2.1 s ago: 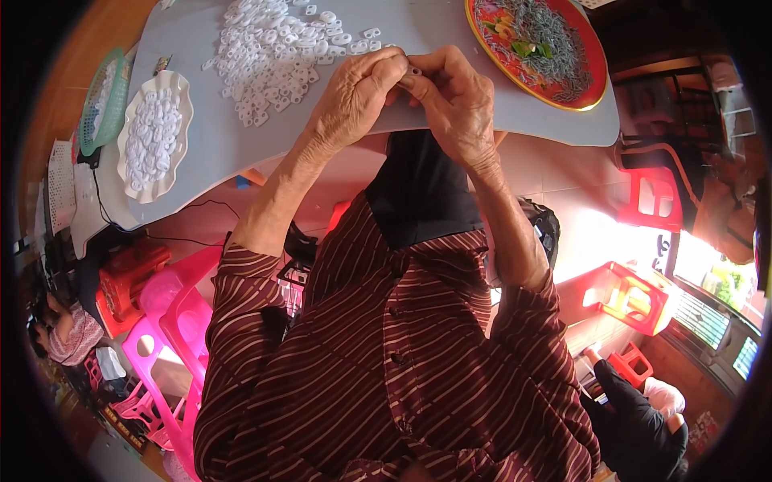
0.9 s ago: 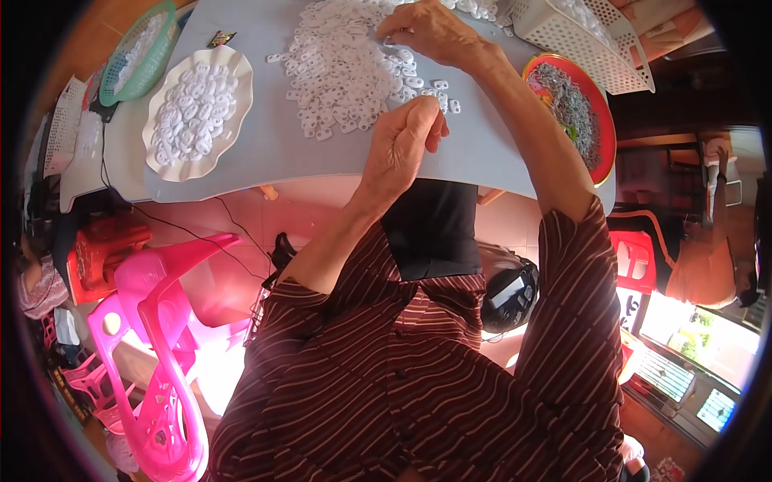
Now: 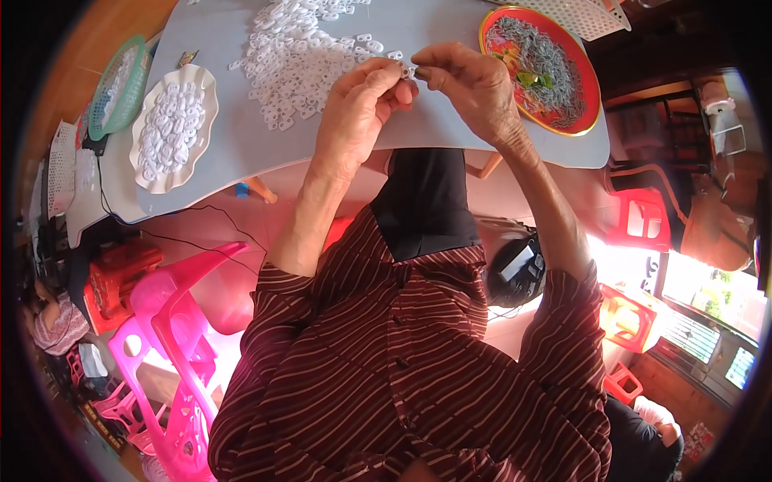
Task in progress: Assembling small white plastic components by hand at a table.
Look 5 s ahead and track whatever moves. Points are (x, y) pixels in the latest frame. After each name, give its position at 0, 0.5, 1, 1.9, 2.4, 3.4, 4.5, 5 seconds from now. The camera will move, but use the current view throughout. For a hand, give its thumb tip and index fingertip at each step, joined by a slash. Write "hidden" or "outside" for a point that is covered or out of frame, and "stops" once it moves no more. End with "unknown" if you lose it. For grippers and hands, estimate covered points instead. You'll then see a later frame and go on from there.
small white plastic insert: (409, 72) (403, 89) (403, 95) (407, 94) (402, 89) (413, 90) (425, 85) (420, 82)
white plastic cord lock housing: hidden hidden hidden hidden hidden hidden (372, 48) (404, 49)
left hand: (391, 66)/(405, 77) (404, 92)/(411, 102) (401, 97)/(403, 104) (404, 95)/(405, 100) (398, 87)/(405, 97) (411, 94)/(410, 101) (363, 44)/(366, 38) (401, 52)/(400, 53)
right hand: (424, 73)/(418, 61) (420, 51)/(420, 48) (430, 39)/(429, 34) (498, 43)/(507, 38) (423, 81)/(418, 77) (427, 89)/(422, 80) (435, 79)/(428, 85) (432, 85)/(424, 81)

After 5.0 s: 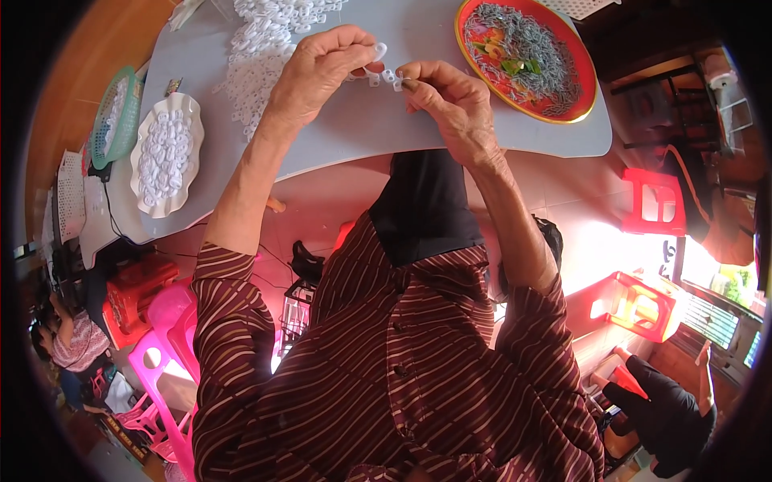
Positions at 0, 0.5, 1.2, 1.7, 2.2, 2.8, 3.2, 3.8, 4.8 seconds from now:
white plastic cord lock housing: (379, 51) (396, 70) (403, 73) (401, 82) (404, 89) (416, 34) hidden hidden hidden
left hand: (376, 54)/(376, 56) (386, 64)/(391, 71) (392, 64)/(394, 83) (389, 71)/(393, 85) (389, 80)/(388, 94) (376, 72)/(381, 95) (375, 90)/(384, 119) (356, 79)/(372, 101) (356, 83)/(370, 78)
right hand: (411, 85)/(402, 81) (407, 89)/(409, 67) (412, 88)/(409, 64) (394, 99)/(398, 71) (397, 98)/(406, 89) (437, 32)/(433, 23) outside (366, 51)/(365, 43) (503, 25)/(497, 17)

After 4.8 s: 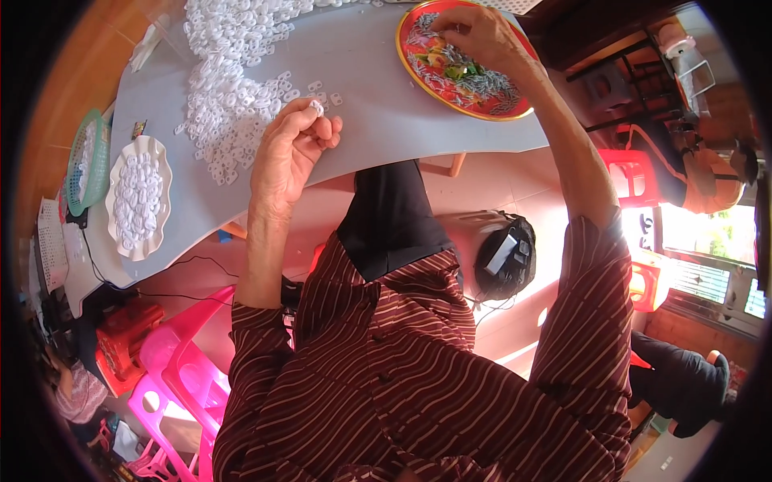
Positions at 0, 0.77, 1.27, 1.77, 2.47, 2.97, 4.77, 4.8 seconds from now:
right hand: (444, 32)/(438, 25) (425, 42)/(428, 40) (426, 39)/(429, 30) (437, 38)/(435, 33) (429, 35)/(444, 30) (431, 35)/(426, 28) (364, 88)/(358, 74) (360, 89)/(354, 80)

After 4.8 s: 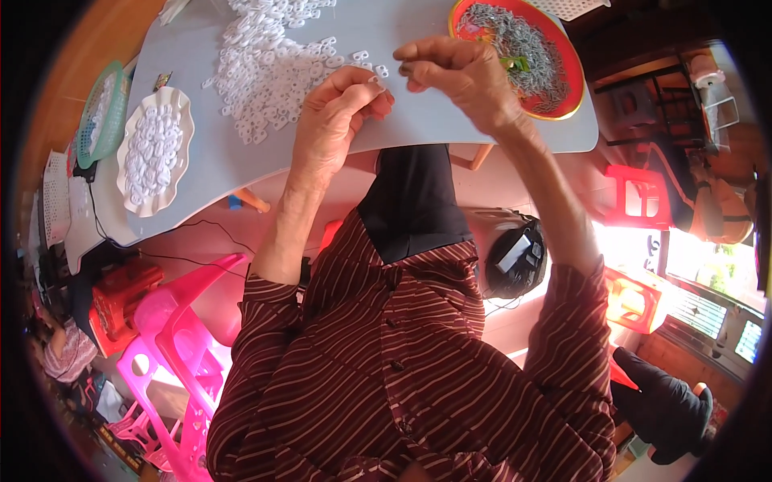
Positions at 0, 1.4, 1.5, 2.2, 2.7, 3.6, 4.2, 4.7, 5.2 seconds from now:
small white plastic insert: (375, 82) (389, 85) (390, 84) (396, 90) (393, 92) (394, 86) (405, 75) (415, 67) (397, 80)
small metal spring: (403, 70) (395, 84) (395, 84) (402, 84) hidden hidden hidden hidden hidden
left hand: (374, 86)/(379, 86) (384, 88)/(386, 89) (384, 89)/(387, 89) (393, 96)/(395, 99) (393, 99)/(393, 101) (351, 60)/(358, 48) (390, 81)/(410, 39) (390, 69)/(394, 83) (385, 60)/(383, 72)
right hand: (412, 66)/(405, 56) (403, 79)/(398, 73) (404, 79)/(398, 75) (406, 75)/(403, 85) (399, 85)/(398, 89) (399, 82)/(400, 86) (415, 72)/(407, 73) (424, 69)/(415, 67) (408, 80)/(407, 59)

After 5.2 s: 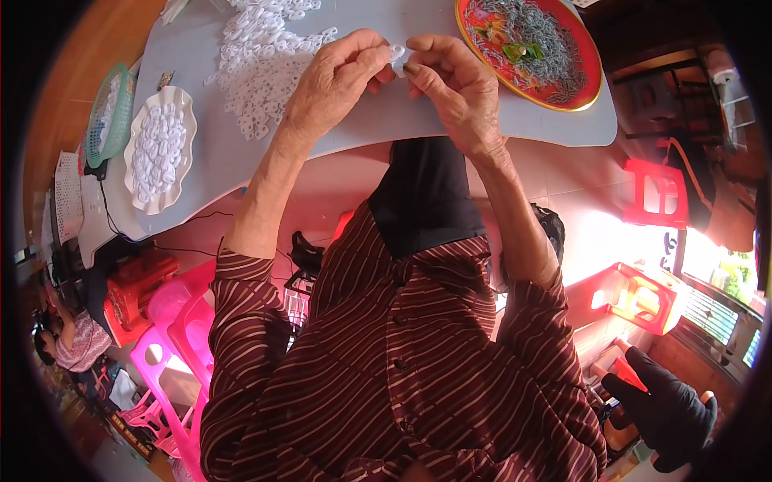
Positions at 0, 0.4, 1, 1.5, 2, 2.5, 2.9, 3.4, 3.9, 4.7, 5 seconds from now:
white plastic cord lock housing: (396, 53) (399, 50) (405, 56) (404, 67) (408, 74) (409, 74) (405, 62) (407, 60) (403, 58) (404, 62) (404, 70)
left hand: (386, 48)/(386, 61) (389, 45)/(381, 60) (406, 60)/(396, 70) (394, 53)/(391, 67) (398, 60)/(397, 72) (405, 63)/(401, 85) (393, 54)/(396, 72) (396, 55)/(393, 76) (390, 52)/(394, 69) (391, 54)/(388, 64) (399, 71)/(391, 84)
right hand: (412, 68)/(410, 46) (413, 68)/(412, 44) (414, 64)/(409, 45) (392, 83)/(399, 57) (402, 85)/(409, 71) (406, 82)/(409, 73) (418, 64)/(407, 62) (418, 67)/(412, 73) (409, 73)/(407, 75) (416, 73)/(409, 81) (417, 82)/(413, 87)

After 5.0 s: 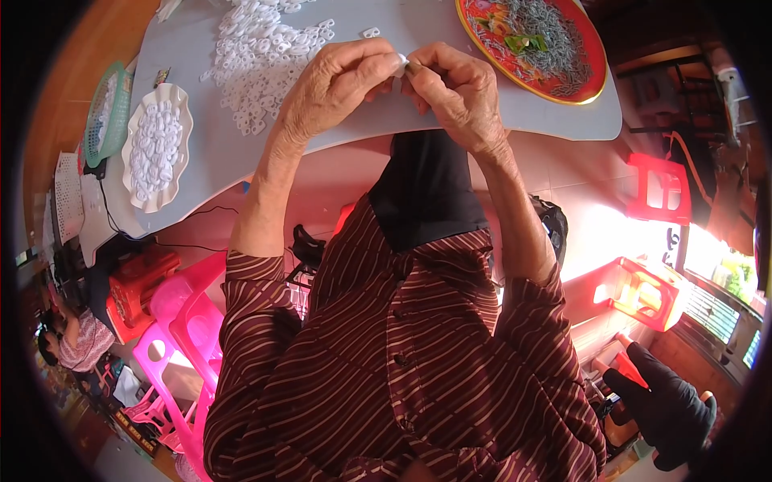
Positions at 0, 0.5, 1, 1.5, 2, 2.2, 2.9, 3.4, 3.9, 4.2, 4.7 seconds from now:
left hand: (397, 62)/(388, 76) (394, 48)/(397, 65) (383, 48)/(399, 65) (382, 41)/(381, 60) (380, 51)/(376, 64) (383, 51)/(378, 66) (389, 70)/(392, 76) (394, 78)/(399, 69) (362, 86)/(373, 102) (369, 89)/(378, 108) (360, 81)/(367, 81)
right hand: (415, 74)/(411, 79) (396, 71)/(407, 57) (395, 74)/(409, 62) (404, 68)/(402, 56) (423, 56)/(401, 49) (416, 53)/(400, 54) (413, 61)/(405, 65) (413, 63)/(408, 66) outside outside (330, 18)/(325, 7)

